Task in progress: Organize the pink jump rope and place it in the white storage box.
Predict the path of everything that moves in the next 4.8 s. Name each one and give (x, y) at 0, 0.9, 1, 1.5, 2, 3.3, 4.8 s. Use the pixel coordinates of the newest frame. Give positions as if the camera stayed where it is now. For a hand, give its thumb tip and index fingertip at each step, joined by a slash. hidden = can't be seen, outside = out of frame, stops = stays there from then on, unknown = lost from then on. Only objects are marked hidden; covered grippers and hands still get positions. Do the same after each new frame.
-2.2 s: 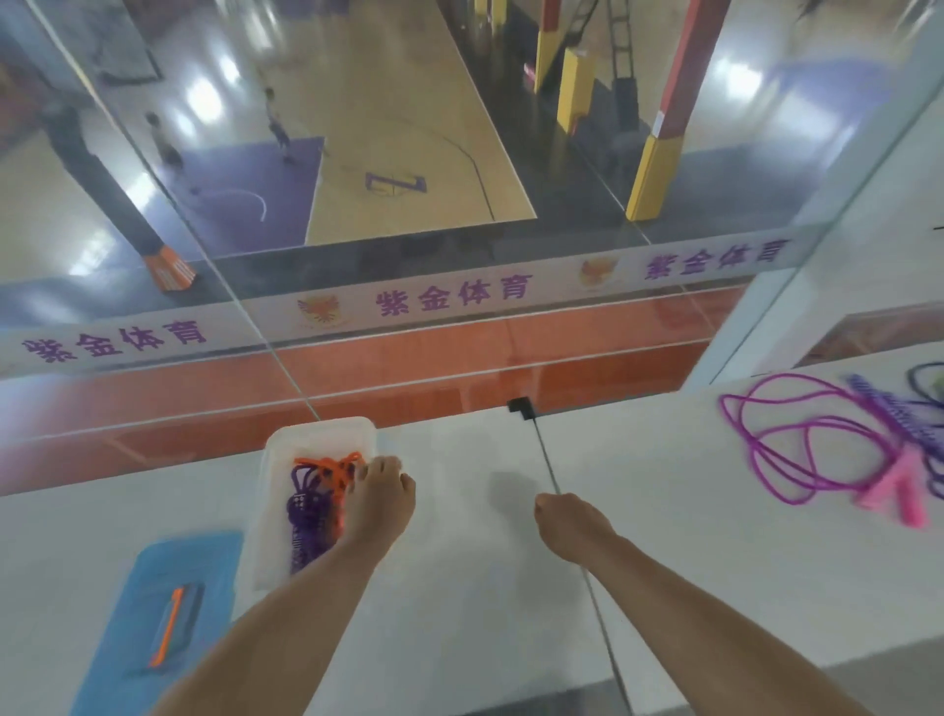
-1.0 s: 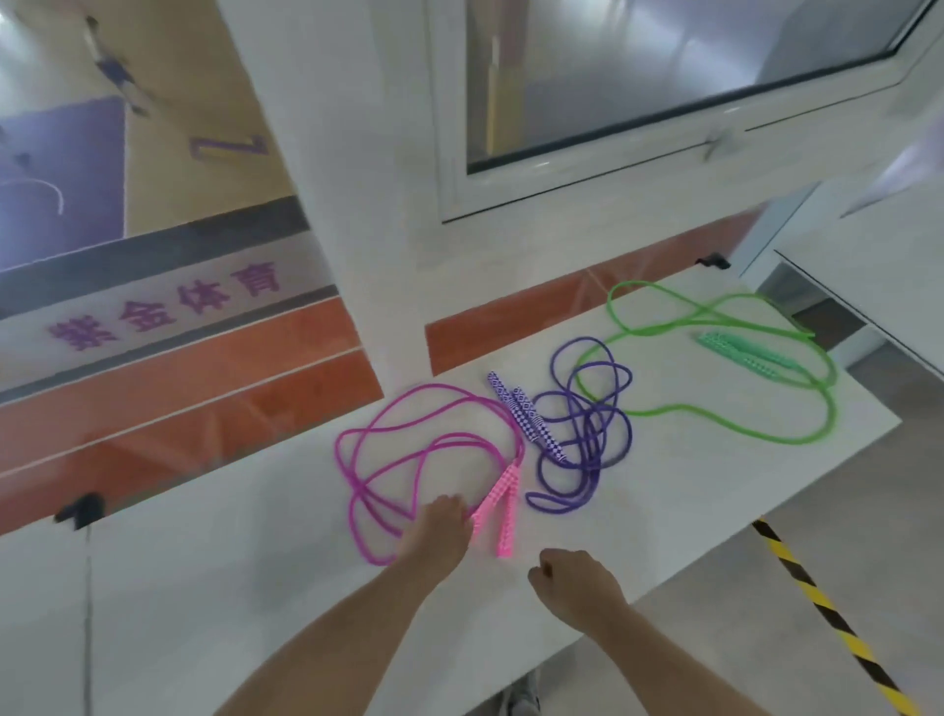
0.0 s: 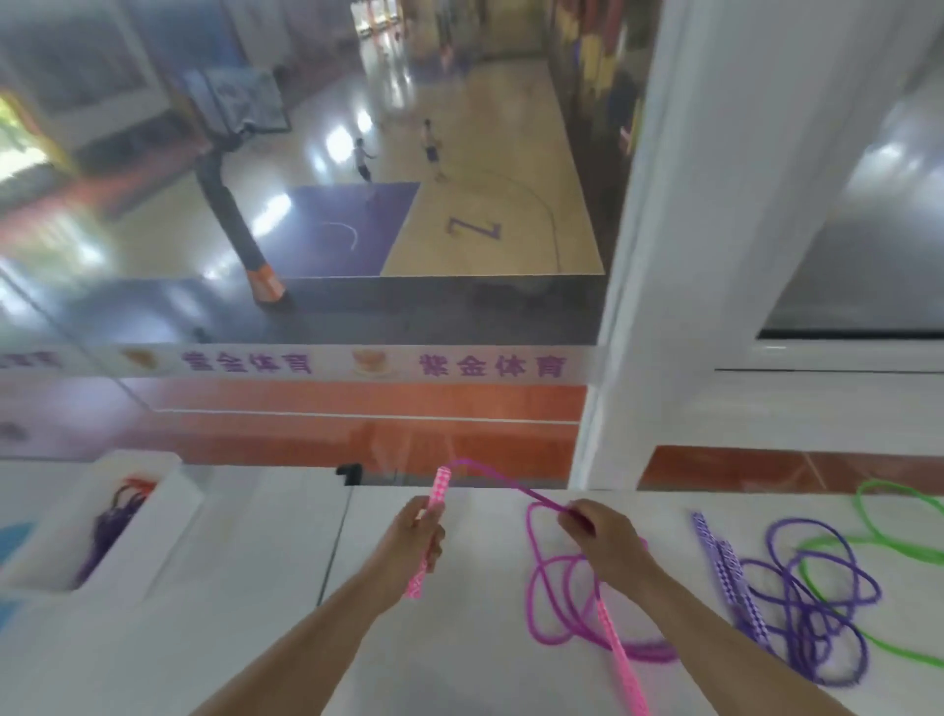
pink jump rope: (568, 579) (529, 570) (533, 576) (502, 567) (509, 590) (490, 601) (456, 584)
left hand: (438, 510)/(443, 519) (345, 498)/(356, 496) (327, 493)/(338, 490) (423, 526)/(438, 529) (466, 536)/(485, 558) (431, 566)/(433, 572) (406, 515)/(407, 528)
right hand: (562, 521)/(567, 532) (515, 515)/(516, 530) (529, 508)/(528, 524) (504, 522)/(493, 525) (476, 555)/(470, 575) (486, 544)/(494, 553) (489, 585)/(487, 598)

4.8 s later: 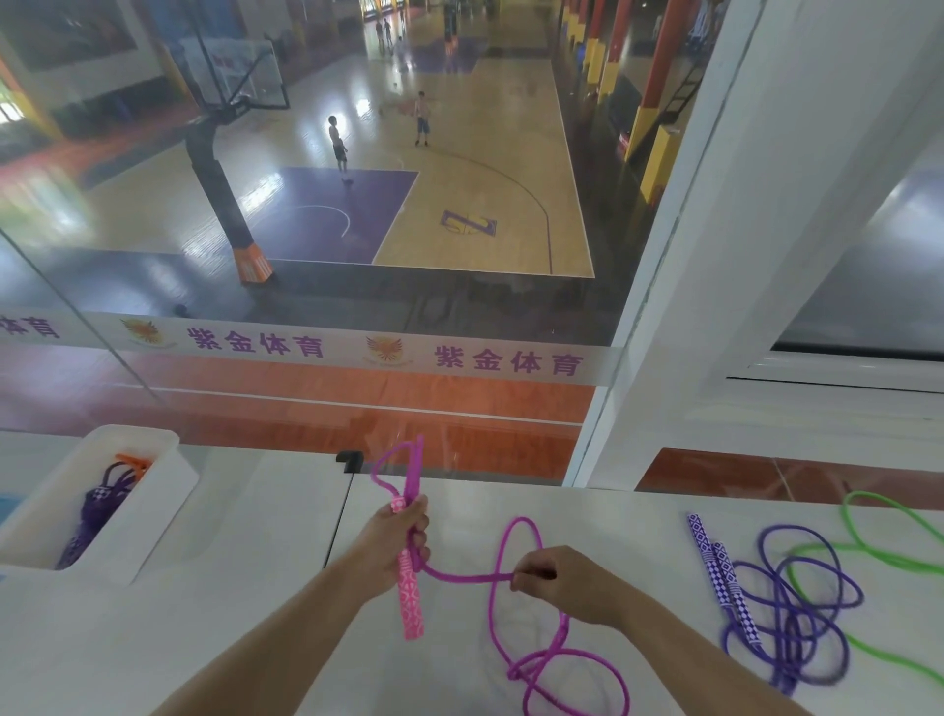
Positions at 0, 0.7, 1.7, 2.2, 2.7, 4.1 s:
pink jump rope: (469, 576) (483, 569) (472, 544) (465, 554) (486, 564) (471, 563)
left hand: (427, 505)/(427, 517) (461, 537)/(463, 545) (475, 513)/(482, 530) (459, 515)/(452, 537) (493, 570)/(489, 576) (474, 564)/(478, 562)
right hand: (512, 578)/(509, 591) (531, 526)/(537, 538) (490, 544)/(485, 564) (514, 545)/(508, 555) (511, 525)/(509, 532) (516, 558)/(512, 571)

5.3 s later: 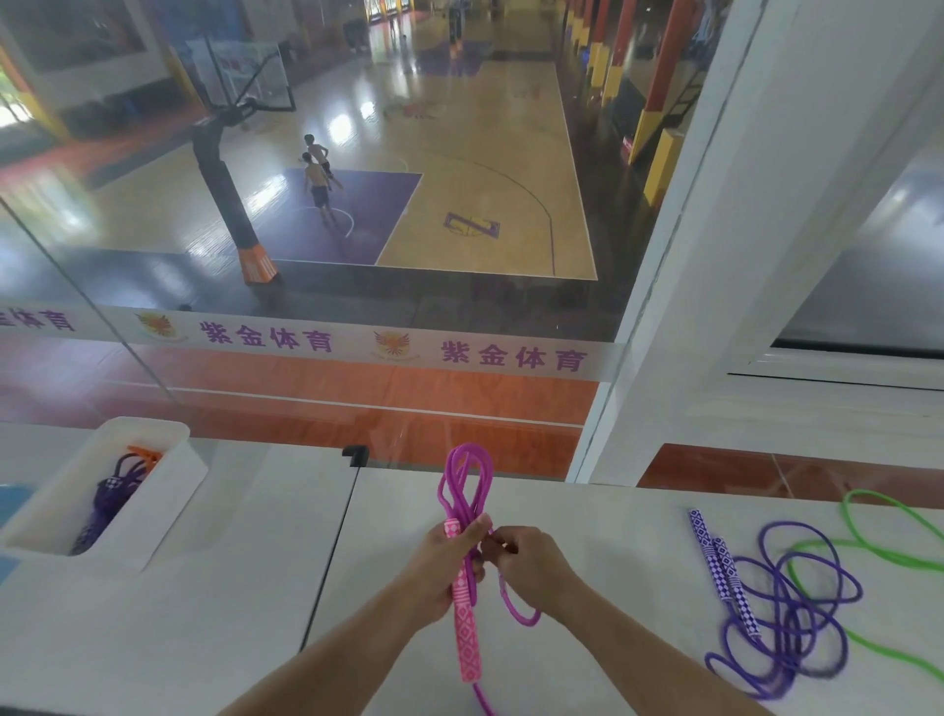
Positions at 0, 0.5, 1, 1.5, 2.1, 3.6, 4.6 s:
pink jump rope: (468, 534) (390, 512) (477, 541) (436, 501) (476, 509) (482, 559) (487, 533)
left hand: (485, 521)/(489, 536) (396, 469)/(396, 474) (504, 542)/(494, 548) (451, 482)/(447, 488) (498, 495)/(496, 512) (504, 559)/(498, 562) (459, 560)/(466, 544)
right hand: (485, 538)/(479, 558) (521, 573)/(520, 596) (509, 499)/(506, 511) (568, 484)/(572, 501) (510, 513)/(502, 531) (520, 500)/(534, 512) (509, 539)/(509, 545)

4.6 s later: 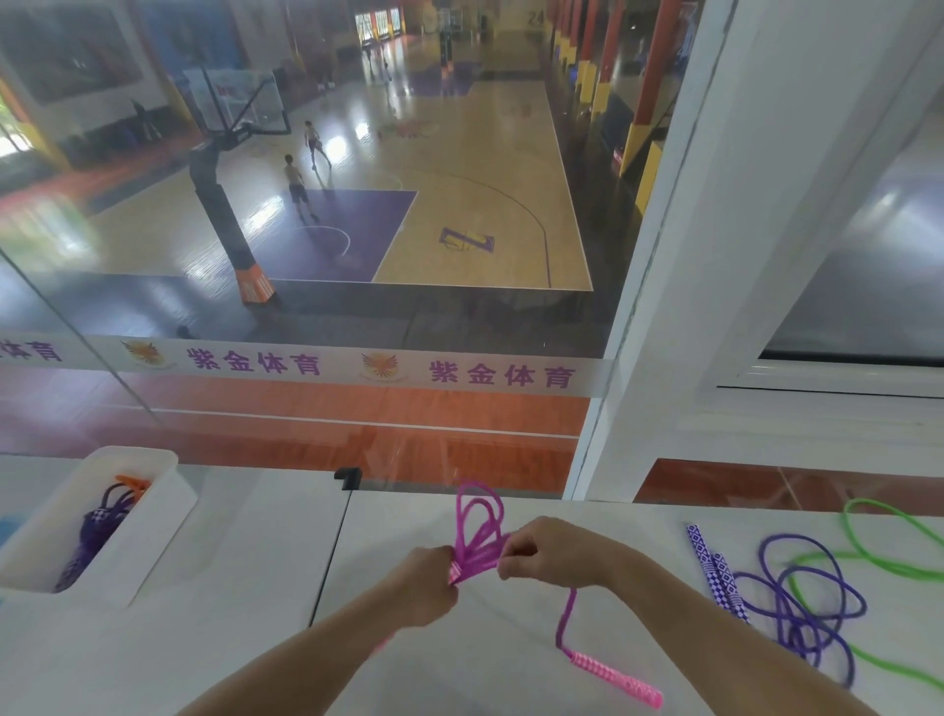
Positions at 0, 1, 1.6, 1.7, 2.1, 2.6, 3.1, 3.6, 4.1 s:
pink jump rope: (476, 558) (508, 597) (450, 502) (455, 503) (536, 603) (447, 516) (453, 541) (463, 550) (469, 565)
left hand: (449, 587)/(456, 569) (471, 578)/(471, 571) (455, 506)/(454, 505) (447, 511)/(445, 502) (509, 611)/(511, 602) (468, 520)/(466, 520) (467, 540)/(465, 531) (487, 546)/(494, 547) (486, 568)/(496, 582)
right hand: (497, 565)/(499, 571) (501, 563)/(509, 568) (514, 545)/(515, 564) (506, 557)/(514, 567) (511, 514)/(514, 509) (527, 522)/(552, 548) (502, 532)/(496, 546) (495, 525)/(486, 533) (479, 532)/(470, 542)

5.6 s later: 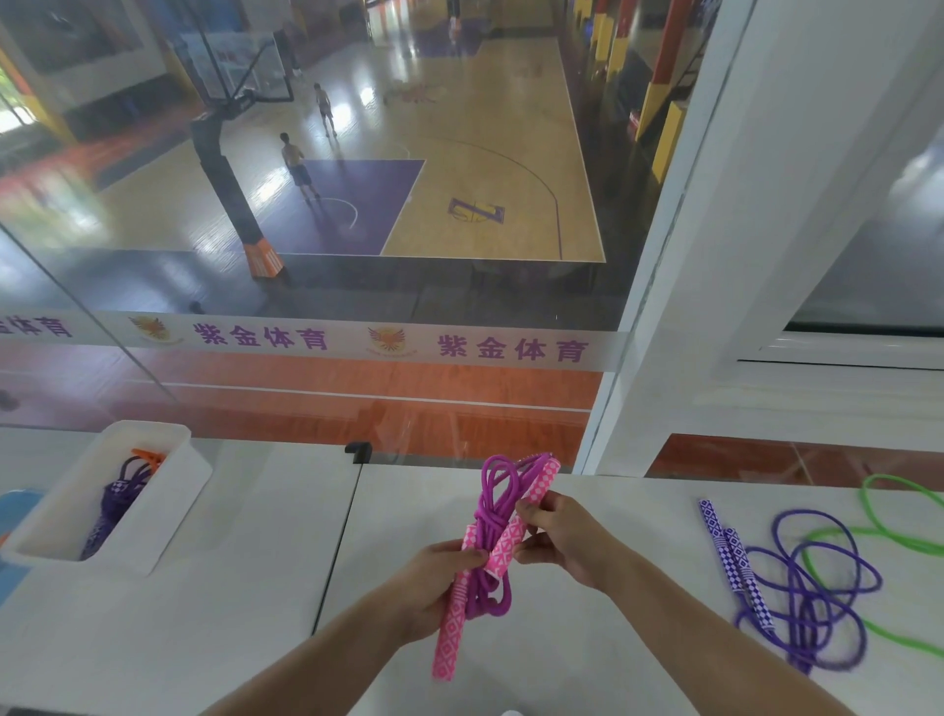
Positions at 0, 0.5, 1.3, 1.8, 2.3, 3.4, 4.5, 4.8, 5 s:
pink jump rope: (493, 543) (479, 534) (494, 498) (497, 503) (496, 498) (498, 501) (508, 511) stops
left hand: (489, 568)/(494, 563) (471, 556)/(466, 544) (480, 504)/(496, 507) (488, 533)/(499, 514) (504, 517)/(497, 504) (504, 548)/(512, 508) (509, 537)/(507, 538) (498, 535)/(498, 532) (488, 532)/(491, 533)
right hand: (514, 507)/(505, 508) (514, 511)/(514, 527) (503, 523)/(509, 531) (503, 522)/(501, 514) (501, 522)/(496, 515) (505, 525)/(499, 524) (523, 533)/(520, 532) (527, 515)/(526, 524) (539, 489)/(532, 524)

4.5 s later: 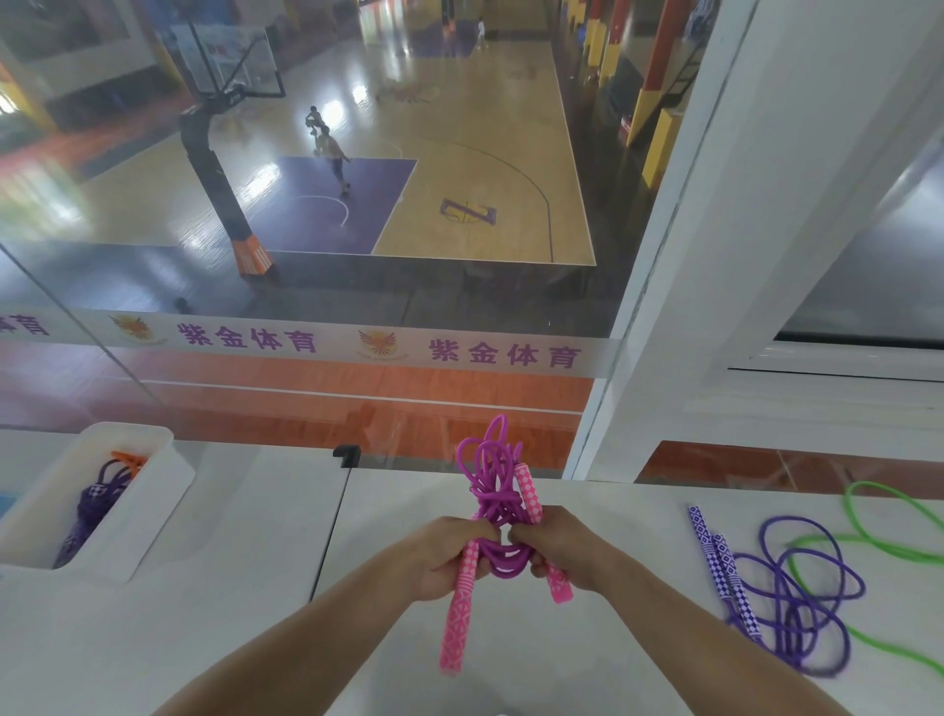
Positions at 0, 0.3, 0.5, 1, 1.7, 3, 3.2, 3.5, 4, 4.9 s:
pink jump rope: (499, 520) (499, 523) (499, 523) (497, 526) (496, 534) (450, 481) (438, 475) (444, 473) (390, 511) (55, 508)
left hand: (500, 546)/(497, 547) (489, 544)/(488, 541) (478, 540)/(481, 542) (495, 565)/(493, 555) (495, 582)/(493, 548) (458, 493)/(466, 481) (434, 481)/(439, 464) (448, 478)/(458, 463) (415, 516)/(399, 496) (67, 513)/(77, 495)
right hand: (514, 542)/(510, 540) (518, 524)/(517, 533) (530, 497)/(523, 532) (515, 502)/(507, 508) (513, 505)/(501, 510) (499, 562)/(497, 516) (509, 572)/(506, 575) (476, 564)/(472, 545) (400, 583)/(396, 562) (203, 510)/(185, 525)

